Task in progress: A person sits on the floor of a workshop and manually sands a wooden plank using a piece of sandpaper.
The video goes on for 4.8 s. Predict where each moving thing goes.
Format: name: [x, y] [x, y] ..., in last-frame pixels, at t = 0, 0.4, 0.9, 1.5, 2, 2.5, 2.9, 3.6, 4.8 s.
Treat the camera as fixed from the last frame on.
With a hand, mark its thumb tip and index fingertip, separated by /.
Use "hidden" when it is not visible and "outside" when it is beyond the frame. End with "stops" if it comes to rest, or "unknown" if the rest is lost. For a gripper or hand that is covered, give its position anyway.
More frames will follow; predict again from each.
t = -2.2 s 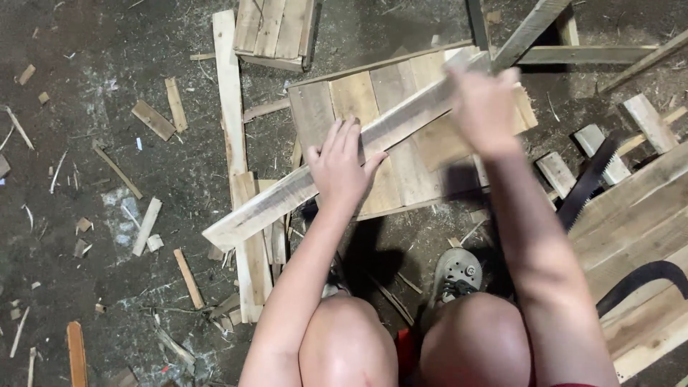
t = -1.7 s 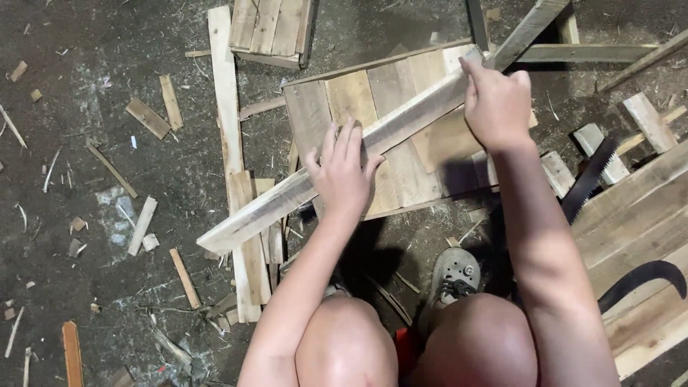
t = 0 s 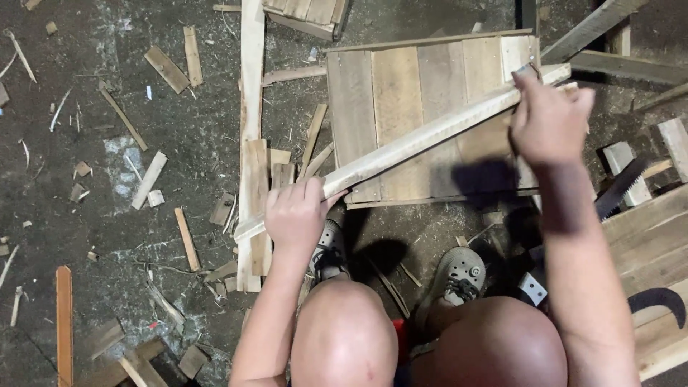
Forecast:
narrow wooden plank with grey streak: [403, 148] [404, 151] [406, 157] [405, 162] [418, 159] [417, 164] [420, 164] [413, 174] [421, 183]
small grey piece of sandpaper: [525, 74] [520, 84] [515, 96] [525, 100] [427, 142] [515, 110] [583, 87] [493, 137] [579, 127]
left hand: [343, 190]/[316, 190] [327, 195]/[316, 187] [339, 199]/[321, 186] [338, 228]/[297, 176] [331, 224]/[295, 212] [321, 218]/[290, 205] [324, 211]/[295, 203] [300, 212]/[302, 217] [319, 232]/[308, 216]
right hand: [515, 96]/[514, 88] [510, 100]/[507, 88] [520, 115]/[502, 98] [531, 120]/[518, 99] [440, 158]/[420, 135] [520, 130]/[506, 103] [579, 108]/[579, 85] [502, 147]/[494, 134] [574, 149]/[572, 127]

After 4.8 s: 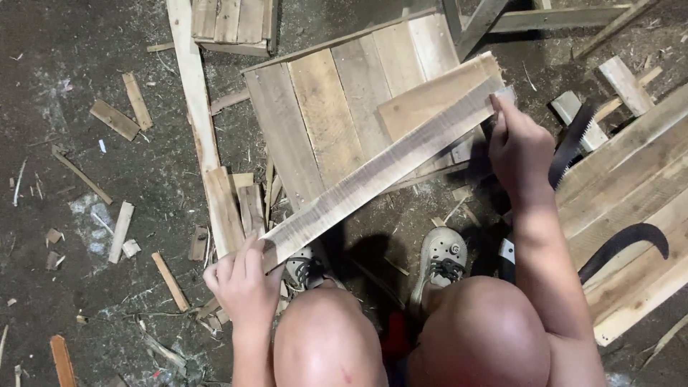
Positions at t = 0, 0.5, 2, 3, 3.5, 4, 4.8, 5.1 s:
narrow wooden plank with grey streak: [368, 182] [373, 179] [374, 178] [378, 178] [377, 180] [371, 172] [386, 134] [383, 168]
small grey piece of sandpaper: [504, 97] [506, 91] [497, 92] [442, 122] [440, 116] [434, 112] [450, 142] [437, 129]
left hand: [277, 251]/[259, 239] [279, 255]/[251, 236] [278, 253]/[251, 218] [286, 250]/[254, 219] [286, 252]/[261, 215] [286, 245]/[255, 209] [281, 253]/[262, 218] [282, 254]/[262, 216]
right hand: [505, 119]/[498, 98] [504, 120]/[496, 94] [495, 113]/[483, 97] [444, 137]/[437, 148] [441, 137]/[426, 120] [432, 134]/[419, 120] [454, 157]/[442, 143] [429, 146]/[417, 135]

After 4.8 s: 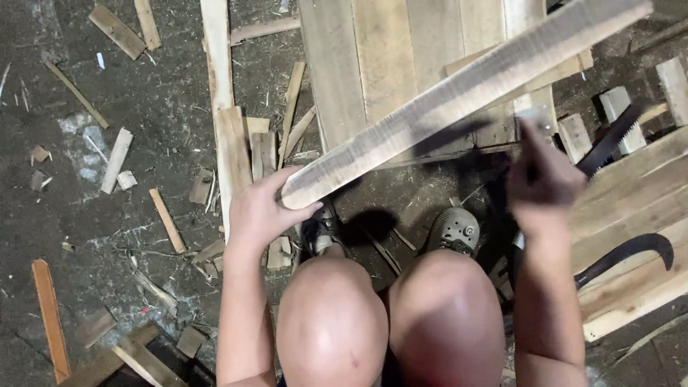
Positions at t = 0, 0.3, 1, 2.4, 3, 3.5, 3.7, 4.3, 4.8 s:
narrow wooden plank with grey streak: [457, 99] [443, 136] [443, 132] [442, 127] [438, 128] [442, 128] [444, 128] [446, 132] [495, 127]
small grey piece of sandpaper: [531, 118] [518, 102] [479, 124] [557, 101] [511, 114] [491, 121] [569, 83] [494, 127] [576, 84]
left hand: [315, 210]/[298, 169] [316, 211]/[300, 167] [313, 210]/[300, 169] [314, 210]/[300, 176] [314, 210]/[297, 178] [317, 211]/[299, 179] [318, 213]/[296, 175] [320, 210]/[301, 175] [375, 181]/[351, 141]
right hand: [529, 136]/[523, 118] [501, 121]/[492, 106] [480, 151]/[473, 125] [532, 134]/[528, 105] [499, 143]/[495, 123] [485, 150]/[479, 126] [556, 97]/[549, 91] [494, 146]/[487, 124] [570, 113]/[569, 90]

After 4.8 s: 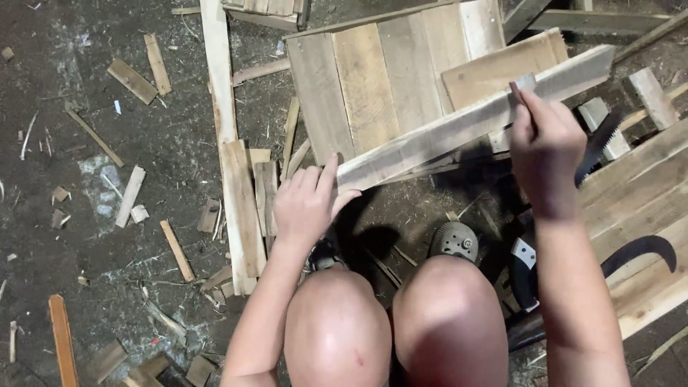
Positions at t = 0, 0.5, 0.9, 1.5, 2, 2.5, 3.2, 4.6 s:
narrow wooden plank with grey streak: [457, 129] [472, 129] [476, 128] [475, 124] [463, 121] [454, 121] [439, 103] [443, 96]
small grey piece of sandpaper: [523, 85] [486, 110] [454, 128] [536, 91] [509, 116] [483, 135] [421, 102] [524, 55]
left hand: [356, 188]/[330, 153] [363, 190]/[339, 171] [362, 190]/[338, 173] [357, 181]/[333, 167] [342, 168]/[327, 170] [310, 173]/[304, 163] [310, 201]/[315, 201] [303, 193]/[314, 201]
right hand: [522, 110]/[518, 90] [483, 133]/[471, 123] [461, 148]/[446, 132] [533, 115]/[527, 94] [514, 143]/[507, 125] [492, 158]/[485, 143] [436, 121]/[424, 110] [510, 68]/[507, 60]

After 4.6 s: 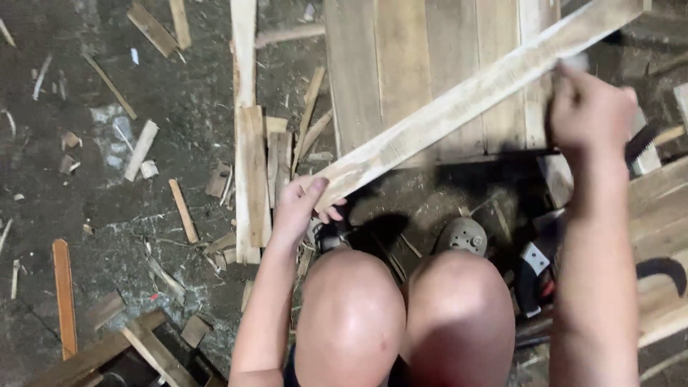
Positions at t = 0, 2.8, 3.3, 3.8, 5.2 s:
narrow wooden plank with grey streak: [475, 97] [295, 144] stops
small grey piece of sandpaper: [572, 63] hidden hidden [516, 94] [535, 125]
long pale wooden plank: [245, 86] [245, 86] [239, 97] [202, 127] [368, 163]
left hand: [320, 181]/[329, 190] [262, 234]/[243, 236] [261, 239]/[250, 240] [181, 253]/[179, 244] [22, 204]/[46, 218]

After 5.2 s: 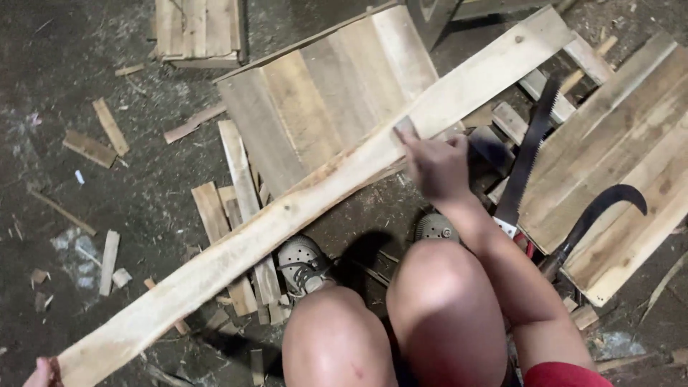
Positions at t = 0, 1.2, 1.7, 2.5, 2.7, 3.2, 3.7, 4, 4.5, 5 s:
small grey piece of sandpaper: [405, 128] [536, 51] [539, 51] [495, 82] [545, 53] [545, 50] [470, 101] [520, 67] [541, 41] [515, 41]
long pale wooden plank: [317, 193] [338, 170] [335, 171] [331, 177] [329, 178] [328, 182] stops
left hand: outside/[17, 354] [382, 179]/[353, 127] [381, 178]/[355, 126] [383, 181]/[360, 129] [383, 180]/[360, 129] [382, 180]/[359, 128] [377, 181]/[357, 129] [379, 178]/[354, 125] stops
right hand: [407, 146]/[396, 133] [535, 63]/[543, 62] [537, 69]/[532, 60] [500, 86]/[499, 107] [534, 68]/[529, 84] [534, 64]/[532, 82] [466, 117]/[463, 126] [503, 82]/[500, 105] [528, 52]/[525, 51] [511, 57]/[505, 77]

